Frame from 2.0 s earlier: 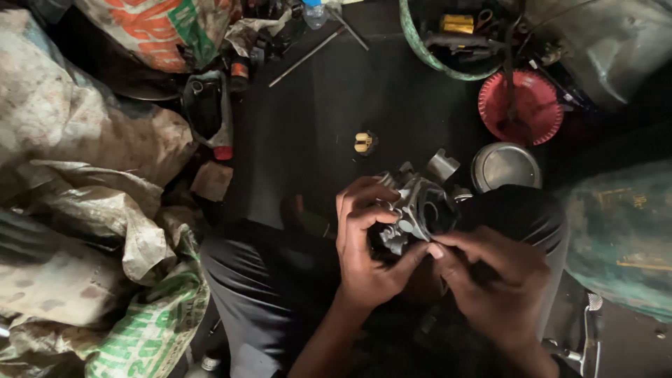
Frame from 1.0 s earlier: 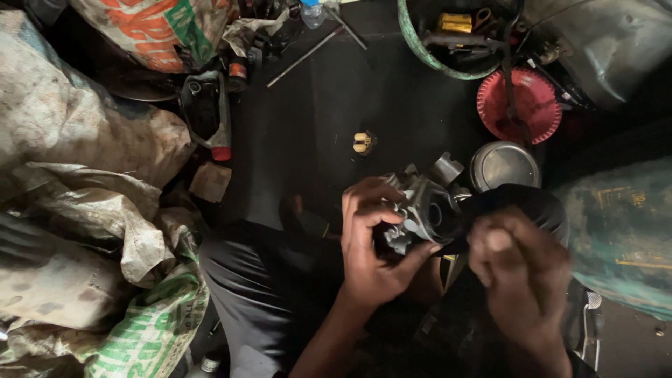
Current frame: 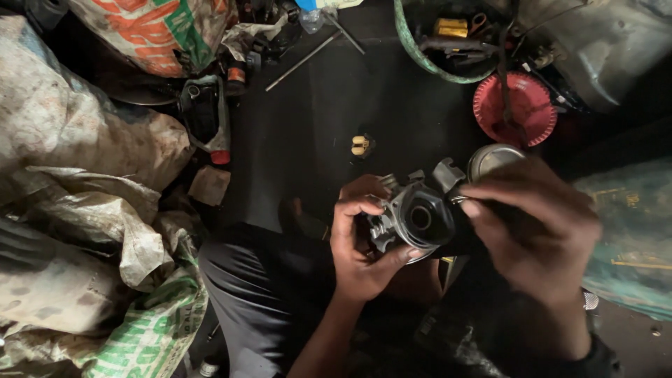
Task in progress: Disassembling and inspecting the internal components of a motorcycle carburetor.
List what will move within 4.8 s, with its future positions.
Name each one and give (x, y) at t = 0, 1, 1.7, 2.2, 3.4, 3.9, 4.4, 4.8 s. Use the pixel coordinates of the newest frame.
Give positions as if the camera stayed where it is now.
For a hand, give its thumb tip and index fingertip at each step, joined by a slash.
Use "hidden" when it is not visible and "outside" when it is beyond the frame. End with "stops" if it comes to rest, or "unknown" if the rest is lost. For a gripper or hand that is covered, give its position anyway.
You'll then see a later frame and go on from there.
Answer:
silver metal carburetor body: (414, 215) (438, 253) (435, 254) (435, 251) (424, 260) stops
left hand: (420, 246)/(380, 209) (431, 279)/(420, 229) (432, 277)/(426, 234) (437, 276)/(440, 266) (425, 286)/(423, 259) (428, 281)/(418, 255) (425, 276)/(410, 249) (427, 274)/(411, 248)
right hand: (464, 202)/(471, 182) (454, 263)/(440, 224) (453, 253)/(440, 229) (444, 253)/(448, 237) (472, 278)/(434, 208) (463, 270)/(432, 208) (464, 283)/(433, 209) (463, 280)/(438, 212)

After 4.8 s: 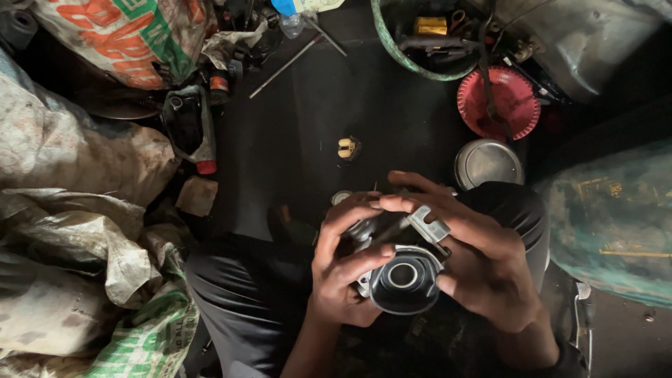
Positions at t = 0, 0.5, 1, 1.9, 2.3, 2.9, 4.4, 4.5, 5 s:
silver metal carburetor body: (400, 262) (406, 263) (404, 262) (396, 238) (383, 218) (379, 215) (393, 218) stops
left hand: (411, 276)/(392, 251) (409, 278)/(401, 258) (412, 279)/(396, 253) (411, 265)/(388, 222) (407, 245)/(372, 195) (405, 244)/(368, 191) (403, 239)/(390, 216) (413, 245)/(386, 214) (413, 246)/(377, 213)
right hand: (442, 281)/(414, 214) (454, 259)/(415, 213) (439, 268)/(411, 209) (457, 261)/(462, 228) (406, 251)/(400, 240) (400, 259)/(390, 241) (399, 267)/(390, 245) (404, 274)/(396, 258) (400, 267)/(391, 257)

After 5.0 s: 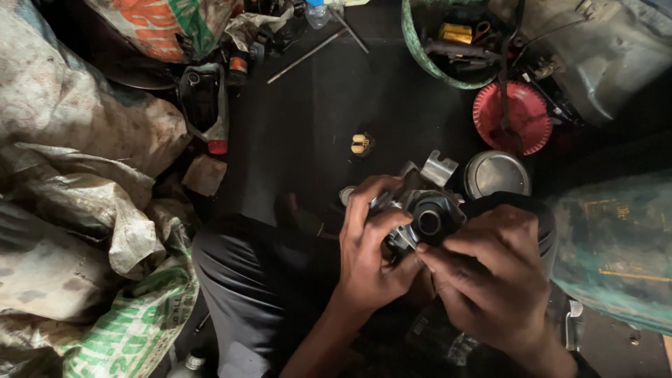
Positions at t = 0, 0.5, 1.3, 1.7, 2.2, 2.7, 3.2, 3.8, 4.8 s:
left hand: (438, 245)/(409, 208) (435, 241)/(409, 212) (436, 251)/(403, 215) (434, 255)/(398, 212) (429, 252)/(389, 219) (431, 259)/(395, 221) (435, 264)/(398, 226) (432, 267)/(395, 228) (437, 262)/(399, 225)
right hand: (424, 264)/(419, 252) (426, 259)/(413, 245) (437, 261)/(430, 256) (448, 254)/(455, 249) (447, 252)/(438, 252) (483, 238)/(473, 241) (478, 249)/(466, 240) (484, 234)/(469, 228) (447, 267)/(438, 269)

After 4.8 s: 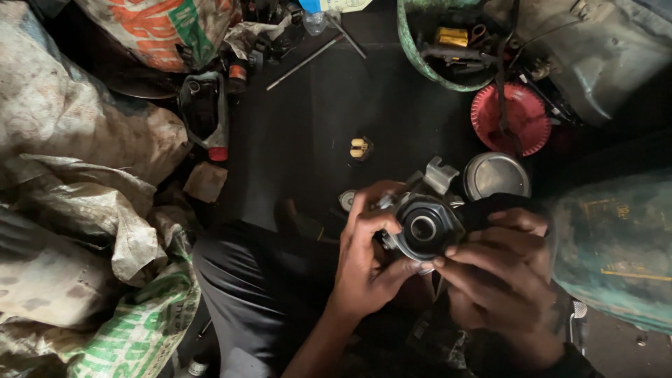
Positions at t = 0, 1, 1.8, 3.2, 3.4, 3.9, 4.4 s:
silver metal carburetor body: (422, 223) (407, 209) (416, 222) (413, 226) (413, 227) (427, 238) (429, 250)
left hand: (436, 263)/(398, 226) (421, 235)/(394, 205) (436, 258)/(391, 224) (426, 266)/(399, 197) (420, 268)/(398, 198) (428, 273)/(424, 209) (397, 263)/(430, 233)
right hand: (446, 268)/(437, 269) (427, 258)/(412, 235) (452, 239)/(450, 179) (431, 260)/(451, 193) (444, 254)/(451, 192) (474, 265)/(469, 222) (469, 254)/(465, 240)

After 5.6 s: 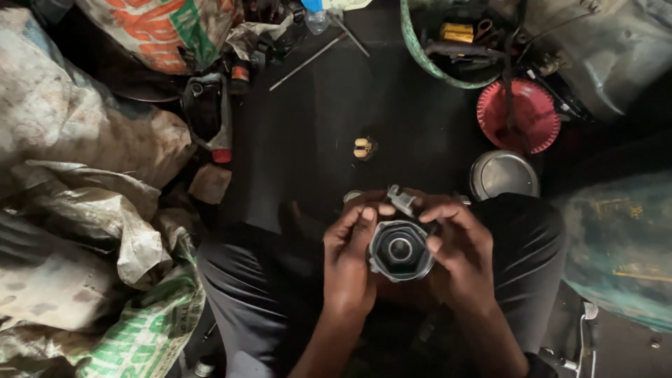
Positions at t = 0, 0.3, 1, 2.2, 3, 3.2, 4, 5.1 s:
silver metal carburetor body: (400, 242) (414, 238) (401, 200) (399, 224) (405, 251) (413, 255) (412, 248) (406, 223)
left hand: (371, 210)/(391, 210) (382, 245)/(400, 208) (393, 201)/(381, 151) (413, 281)/(383, 163) (426, 302)/(397, 189) (419, 305)/(385, 188) (420, 299)/(374, 187) (395, 241)/(383, 188)
right hand: (427, 242)/(423, 220) (455, 238)/(448, 219) (439, 183)/(437, 178) (463, 250)/(476, 199) (446, 247)/(442, 225) (479, 224)/(469, 217) (452, 285)/(459, 212) (436, 230)/(437, 208)

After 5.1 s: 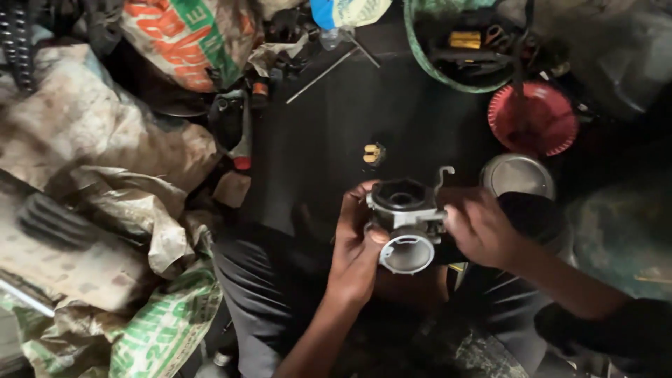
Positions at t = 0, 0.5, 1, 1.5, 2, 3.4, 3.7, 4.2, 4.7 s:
silver metal carburetor body: (405, 220) (407, 234) (435, 268) (442, 313) (454, 312) (448, 280) (442, 278) (449, 271) (444, 268)
left hand: (384, 233)/(380, 187) (406, 289)/(382, 166) (417, 325)/(420, 221) (410, 302)/(404, 293) (434, 281)/(417, 290) (411, 279)/(404, 271) (404, 277)/(410, 269) (412, 266)/(418, 261) (425, 273)/(414, 246)
right hand: (439, 228)/(441, 208) (453, 227)/(451, 192) (468, 234)/(468, 212) (478, 273)/(461, 270) (483, 268)/(479, 245) (506, 245)/(489, 251) (484, 301)/(458, 210) (487, 267)/(455, 227) (473, 285)/(456, 210)

